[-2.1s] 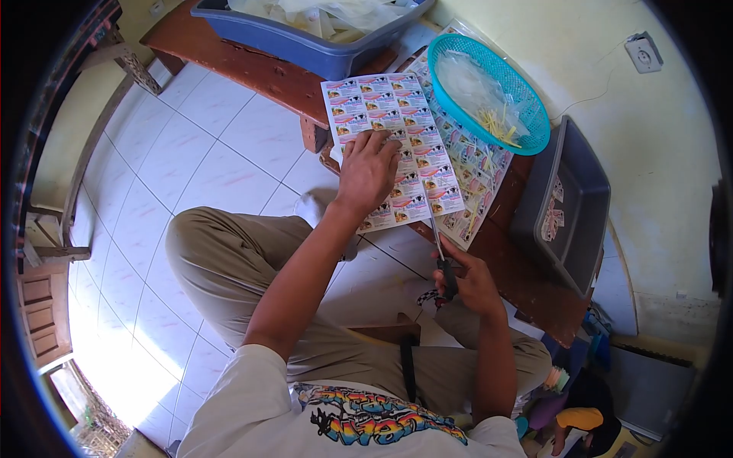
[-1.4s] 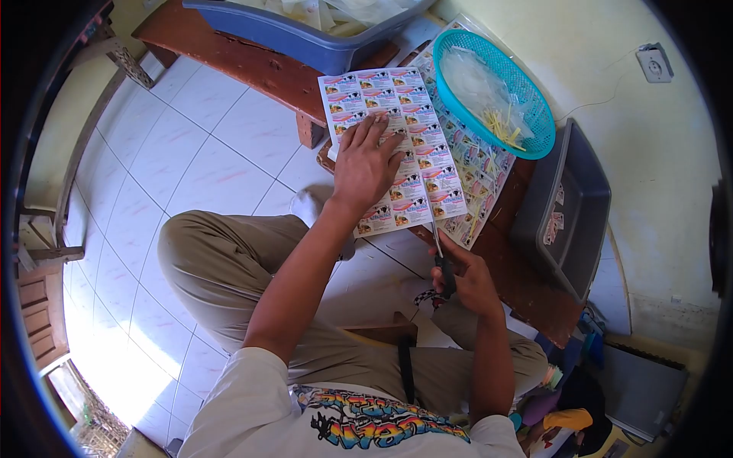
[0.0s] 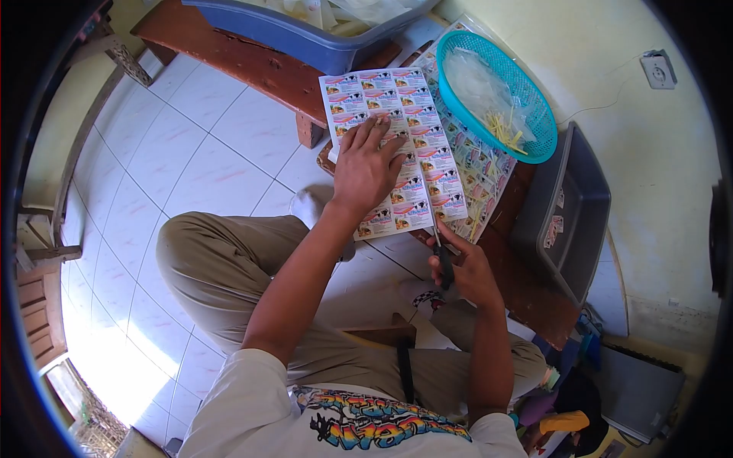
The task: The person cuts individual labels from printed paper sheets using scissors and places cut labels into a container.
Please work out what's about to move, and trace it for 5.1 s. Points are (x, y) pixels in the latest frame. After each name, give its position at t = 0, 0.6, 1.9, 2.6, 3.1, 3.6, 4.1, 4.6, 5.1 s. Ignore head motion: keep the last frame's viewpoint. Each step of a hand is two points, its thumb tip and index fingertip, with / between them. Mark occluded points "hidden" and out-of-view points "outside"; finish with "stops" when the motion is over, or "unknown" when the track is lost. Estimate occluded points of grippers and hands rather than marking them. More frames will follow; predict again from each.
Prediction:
black-handled scissors: (441, 252) (442, 248) (437, 239) (435, 230) (435, 229) (431, 220) (430, 218) (430, 217) (432, 210)
right hand: (429, 261)/(437, 218) (431, 259)/(438, 218) (425, 250)/(434, 210) (421, 238)/(430, 201) (421, 238)/(430, 201) (418, 227)/(427, 191) (415, 223)/(427, 187) (416, 225)/(426, 189) (416, 216)/(425, 181)

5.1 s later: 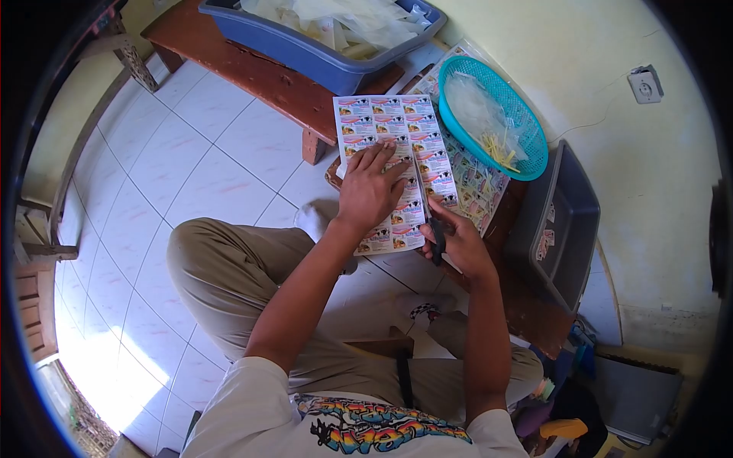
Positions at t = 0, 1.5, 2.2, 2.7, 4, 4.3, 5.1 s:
black-handled scissors: (433, 224) (425, 214) (426, 211) (425, 203) (425, 202) (424, 202) (423, 190)
right hand: (419, 230)/(426, 198) (410, 219)/(421, 192) (411, 217)/(422, 189) (410, 204)/(419, 180) (409, 205)/(419, 180) (411, 203)/(420, 181) (409, 189)/(417, 172)

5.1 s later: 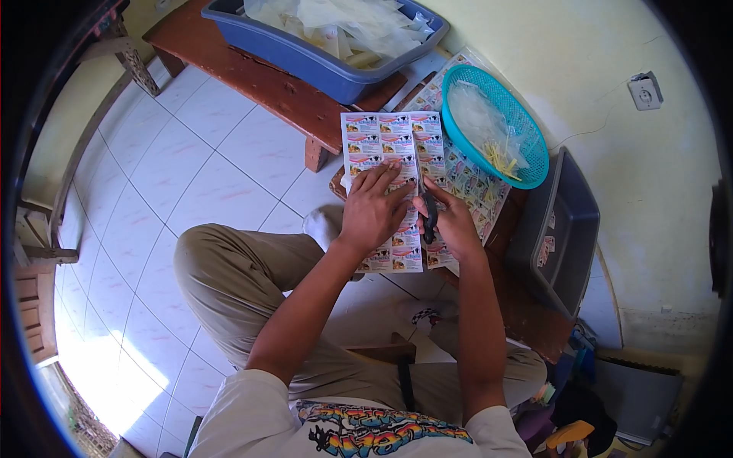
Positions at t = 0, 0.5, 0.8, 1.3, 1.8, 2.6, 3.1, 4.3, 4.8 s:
black-handled scissors: (426, 200) (426, 199) (426, 197) (427, 191) (426, 188) (426, 187) (426, 184) (432, 180) (431, 180)
left hand: (406, 204)/(410, 184) (406, 203)/(410, 184) (405, 203)/(410, 185) (404, 203)/(410, 185) (403, 204)/(409, 185) (401, 198)/(404, 178) (395, 173)/(394, 150) (396, 182)/(397, 160) (396, 183)/(397, 161)
right hand: (413, 199)/(420, 182) (412, 201)/(420, 179) (412, 201)/(420, 180) (415, 190)/(420, 173) (415, 185)/(422, 171) (413, 187)/(420, 173) (415, 181)/(420, 168) stops

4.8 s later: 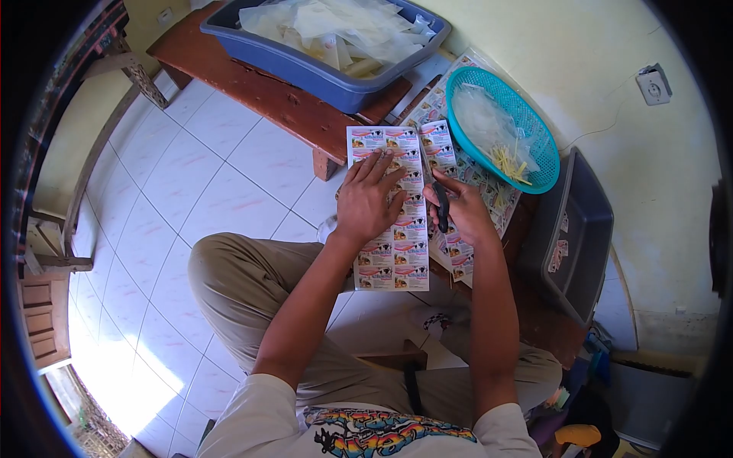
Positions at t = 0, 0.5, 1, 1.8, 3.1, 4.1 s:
black-handled scissors: (438, 189) (432, 188) (431, 189) (433, 189) (490, 247) (503, 233)
right hand: (424, 190)/(428, 174) (420, 187)/(424, 175) (418, 187)/(423, 173) (421, 187)/(428, 171) (472, 263)/(481, 234) (483, 252)/(492, 226)

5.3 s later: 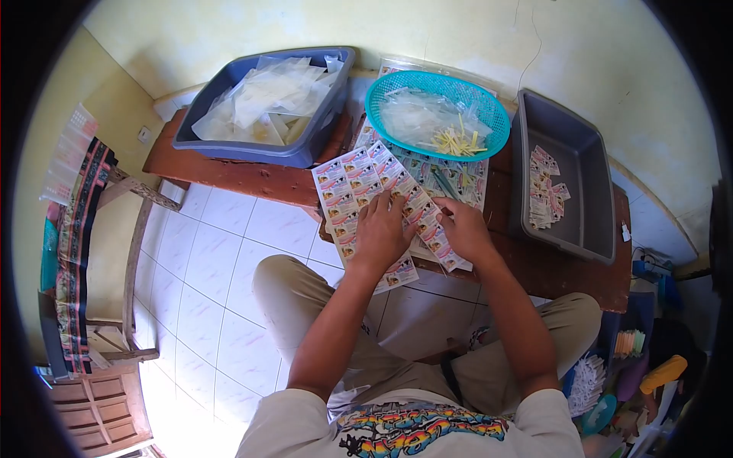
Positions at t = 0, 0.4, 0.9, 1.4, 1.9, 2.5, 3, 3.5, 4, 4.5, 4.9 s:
black-handled scissors: (454, 199) (454, 199) (454, 199) (454, 199) (454, 199) (463, 218) (466, 225) (472, 241) (464, 253) (460, 248) (460, 248)
strip of printed labels: (417, 204) (435, 215) (433, 194) (400, 202) (393, 210) (383, 212) (382, 215) (379, 215) (386, 213) (395, 217) (397, 218)
left hand: (412, 228)/(401, 198) (437, 240)/(439, 179) (426, 226)/(447, 168) (420, 229)/(425, 179) (413, 225)/(422, 183) (408, 221)/(407, 184) (411, 222)/(409, 189) (410, 217)/(406, 186) (416, 215)/(413, 185) (425, 223)/(423, 196) (427, 226)/(428, 199)
right hand: (439, 218)/(436, 200) (451, 205)/(445, 188) (464, 195)/(457, 176) (456, 200)/(449, 178) (451, 197)/(445, 177) (460, 246)/(470, 209) (468, 244)/(469, 211) (466, 272)/(475, 225) (455, 279)/(461, 234) (454, 274)/(457, 226) (454, 274)/(457, 226)

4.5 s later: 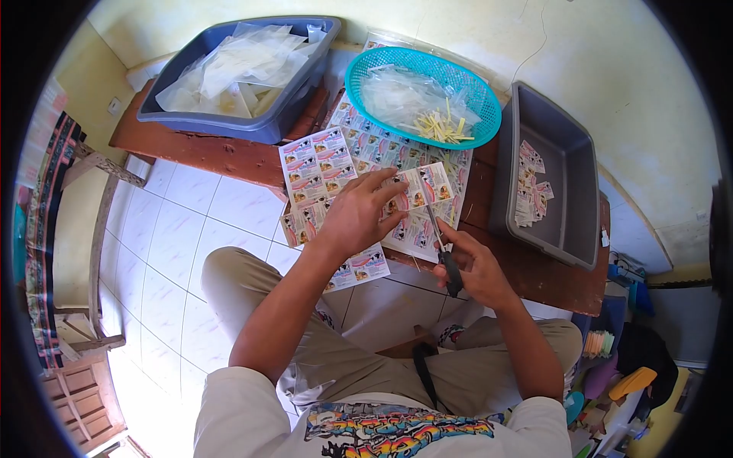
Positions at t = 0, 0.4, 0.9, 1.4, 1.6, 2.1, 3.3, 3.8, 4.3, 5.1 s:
black-handled scissors: (442, 247) (442, 247) (441, 247) (441, 247) (441, 246) (441, 247) (441, 248) (441, 248) (440, 243) (447, 225)
strip of printed labels: (368, 204) (370, 206) (368, 208) (368, 208) (368, 208) (367, 209) (365, 211) (365, 211) (351, 214) (336, 206)
left hand: (402, 214)/(402, 184) (403, 217)/(407, 187) (403, 218)/(406, 189) (403, 217)/(406, 189) (403, 216)/(406, 188) (402, 217)/(405, 189) (403, 218)/(405, 189) (402, 219)/(402, 190) (400, 217)/(403, 190) (386, 201)/(385, 175)
right hand: (432, 273)/(436, 220) (431, 273)/(437, 220) (430, 272)/(435, 219) (430, 269)/(435, 220) (431, 267)/(435, 219) (430, 269)/(434, 221) (430, 268)/(434, 222) (429, 268)/(433, 223) (429, 267)/(435, 222) (446, 259)/(449, 219)

